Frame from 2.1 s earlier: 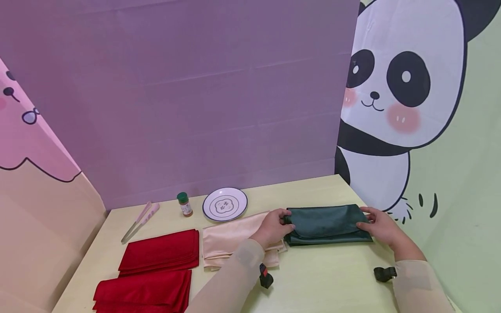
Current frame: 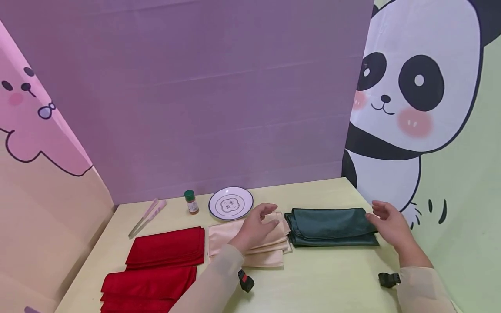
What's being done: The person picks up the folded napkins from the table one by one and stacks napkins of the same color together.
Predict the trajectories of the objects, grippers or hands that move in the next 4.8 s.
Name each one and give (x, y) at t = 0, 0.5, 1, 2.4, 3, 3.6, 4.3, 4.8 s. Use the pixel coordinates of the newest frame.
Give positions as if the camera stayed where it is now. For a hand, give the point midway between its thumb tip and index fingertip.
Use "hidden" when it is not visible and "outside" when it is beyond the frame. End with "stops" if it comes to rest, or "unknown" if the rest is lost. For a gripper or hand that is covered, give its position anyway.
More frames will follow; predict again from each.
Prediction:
left hand: (286, 211) (274, 211) (254, 211) (188, 229) (169, 235) (153, 242) (142, 246) (140, 254)
right hand: (374, 205) (361, 200) (343, 193) (285, 199) (263, 210) (247, 219) (229, 233) (219, 241)

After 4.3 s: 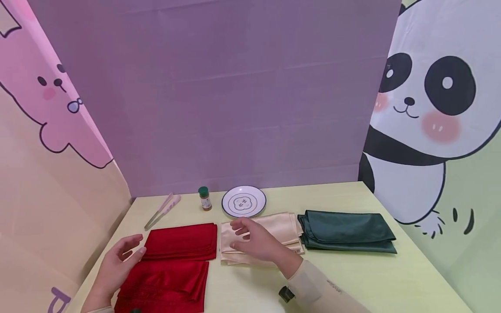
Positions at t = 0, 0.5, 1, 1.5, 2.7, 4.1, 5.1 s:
folded red satin napkin: (164, 286) (164, 286) (164, 286) (164, 286) (162, 285) (164, 283) (169, 276)
left hand: (157, 239) (154, 246) (152, 251) (151, 255) (153, 267) (151, 256) (152, 253)
right hand: (241, 231) (231, 239) (224, 241) (215, 246) (209, 262) (210, 266) (216, 256)

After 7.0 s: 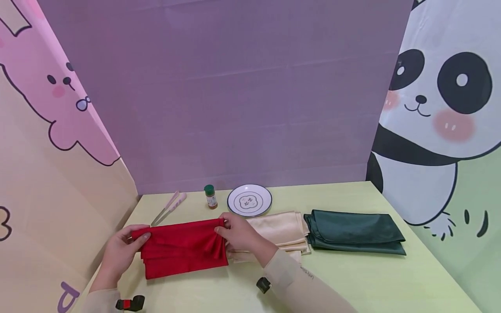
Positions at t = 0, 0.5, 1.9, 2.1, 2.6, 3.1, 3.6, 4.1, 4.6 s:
left hand: (163, 228) (168, 221) (172, 222) (173, 222) (176, 225) (176, 227) stops

